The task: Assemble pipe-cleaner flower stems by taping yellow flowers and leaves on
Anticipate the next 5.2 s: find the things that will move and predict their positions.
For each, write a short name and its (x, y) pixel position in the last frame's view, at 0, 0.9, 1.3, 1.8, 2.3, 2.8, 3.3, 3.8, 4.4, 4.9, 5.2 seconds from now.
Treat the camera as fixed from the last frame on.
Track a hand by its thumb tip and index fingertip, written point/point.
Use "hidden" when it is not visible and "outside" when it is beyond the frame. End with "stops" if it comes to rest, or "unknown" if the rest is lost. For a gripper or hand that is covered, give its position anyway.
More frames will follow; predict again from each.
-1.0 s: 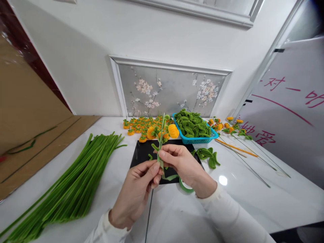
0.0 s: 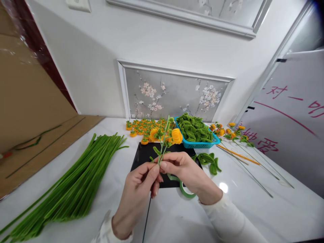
left hand: (159, 167)/(160, 180) (163, 166)/(164, 175) (163, 172)/(160, 179) (162, 167)/(164, 174) (162, 167)/(164, 170) (159, 170)/(159, 171) (163, 173)/(163, 180) (160, 165)/(161, 178) (161, 165)/(163, 179) (164, 165)/(164, 176) (163, 165)/(162, 173)
right hand: (160, 164)/(157, 169) (160, 160)/(163, 167) (159, 165)/(158, 169) (159, 160)/(162, 165) (157, 160)/(160, 165) (159, 163)/(156, 163) (159, 166)/(162, 168) (158, 159)/(160, 163) (159, 161)/(160, 169) (161, 156)/(158, 158) (161, 158)/(156, 156)

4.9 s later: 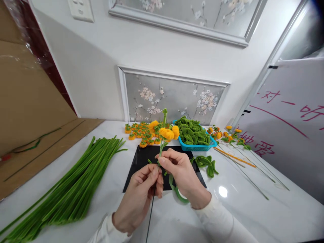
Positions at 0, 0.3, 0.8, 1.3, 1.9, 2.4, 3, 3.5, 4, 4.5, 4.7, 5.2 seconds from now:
wire stem with yellow flowers and leaves: (161, 148) (160, 147) (160, 149) (162, 148) (161, 148) (159, 148) (163, 147) (162, 148) (162, 148) (160, 149) (162, 148) (155, 149)
left hand: (162, 168)/(161, 178) (161, 167)/(159, 176) (160, 168)/(159, 179) (150, 152)/(151, 147) (158, 150)/(154, 146) (154, 152)/(154, 147) (167, 171)/(165, 177) (162, 171)/(163, 180) (161, 172)/(160, 183) (160, 170)/(160, 182) (160, 169)/(161, 182) (155, 162)/(154, 163)
right hand: (158, 159)/(156, 160) (159, 160)/(154, 158) (159, 162)/(152, 163) (158, 163)/(158, 173) (157, 167)/(159, 179) (157, 168)/(156, 178) (161, 159)/(156, 160) (161, 162)/(154, 164) (161, 163)/(156, 167) (160, 163)/(157, 166) (159, 162)/(159, 167) (154, 164)/(152, 170)

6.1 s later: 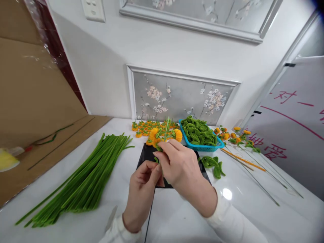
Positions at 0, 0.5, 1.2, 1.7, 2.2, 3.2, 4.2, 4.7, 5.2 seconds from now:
wire stem with yellow flowers and leaves: (163, 142) (162, 143) (151, 146) (151, 146) (154, 148) (155, 149) (152, 149) (148, 147) (144, 146)
small green pipe-cleaner leaf: hidden hidden (173, 155) (172, 154) (166, 155) (162, 154) (166, 161) stops
left hand: (161, 165)/(161, 174) (161, 167)/(160, 177) (155, 157)/(153, 162) (154, 158)/(153, 162) (155, 160)/(156, 162) (156, 160)/(158, 165) (153, 159)/(155, 162) (149, 158)/(151, 161) (145, 159)/(148, 161)
right hand: (158, 151)/(156, 150) (159, 156)/(157, 162) (179, 151)/(174, 153) (173, 160)/(171, 163) (175, 155)/(166, 155) (171, 153)/(165, 154) (171, 159)/(166, 160) (177, 159)/(171, 159) (172, 132)/(166, 130)

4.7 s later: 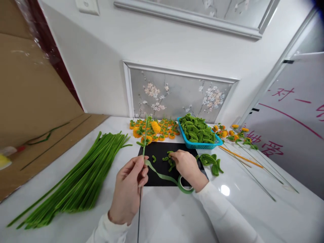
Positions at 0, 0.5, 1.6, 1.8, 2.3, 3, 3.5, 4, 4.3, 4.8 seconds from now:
wire stem with yellow flowers and leaves: (144, 145) (140, 145) (138, 147) (137, 146) (144, 146) (149, 147) (149, 148) (149, 149) stops
single yellow pipe-cleaner flower: hidden hidden hidden (179, 106) (172, 138) (175, 140) (181, 142) (187, 141) (186, 140) (180, 142)
left hand: (146, 157)/(148, 160) (142, 157)/(144, 160) (140, 159)/(143, 160) (141, 159)/(143, 161) (144, 160)/(147, 163) (150, 163)/(153, 165) (150, 163)/(152, 163) stops
right hand: (175, 157)/(169, 157) (170, 130)/(164, 128) (175, 116)/(174, 119) (182, 119)/(179, 119) (161, 154)/(157, 153) (162, 157)/(162, 158) (165, 154)/(164, 157) (166, 153)/(165, 155) (167, 153)/(166, 155) (163, 155)/(161, 159)

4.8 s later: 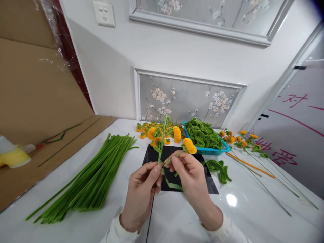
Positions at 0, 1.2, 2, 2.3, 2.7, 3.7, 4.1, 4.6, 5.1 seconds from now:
wire stem with yellow flowers and leaves: (160, 152) (164, 153) (164, 153) (165, 153) (161, 153) (172, 151) (171, 152) (167, 153) (170, 152)
single yellow pipe-cleaner flower: (189, 146) (175, 146) (172, 150) (175, 151) (164, 145) (180, 144) (178, 145) (175, 143) (178, 144)
left hand: (162, 167)/(162, 167) (165, 168)/(166, 166) (169, 169)/(167, 176) (169, 170)/(166, 178) (166, 167)/(166, 176) (173, 173)/(173, 169) (173, 173)/(174, 178) (171, 170)/(173, 174) (173, 172)/(174, 177)
right hand: (173, 158)/(171, 161) (166, 161)/(165, 167) (168, 164)/(165, 161) (168, 163)/(167, 163) (165, 169)/(164, 166) (171, 157)/(167, 162) (169, 159)/(167, 165) (167, 167)/(166, 169) (171, 159)/(172, 164)

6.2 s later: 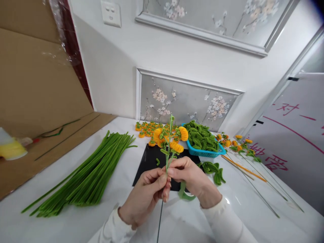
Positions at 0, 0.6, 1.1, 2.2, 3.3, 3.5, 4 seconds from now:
wire stem with yellow flowers and leaves: (168, 154) (172, 151) (166, 151) (165, 149) (170, 148) (171, 148) (160, 150)
roll of green floral tape: (188, 191) (188, 191) (184, 192) (183, 192) (183, 191) (184, 191) (193, 184)
single yellow pipe-cleaner flower: (176, 147) (175, 145) (162, 141) (174, 139) (170, 134) (168, 134) (159, 141)
left hand: (170, 175)/(169, 185) (171, 170)/(172, 178) (166, 170)/(165, 176) (165, 167)/(165, 175) (166, 168)/(166, 177) (167, 168)/(167, 178) (159, 160)/(160, 162)
right hand: (167, 171)/(167, 178) (167, 164)/(169, 170) (163, 165)/(162, 168) (164, 162)/(162, 167) (168, 159)/(162, 162) (167, 160)/(163, 165) (161, 166)/(158, 178)

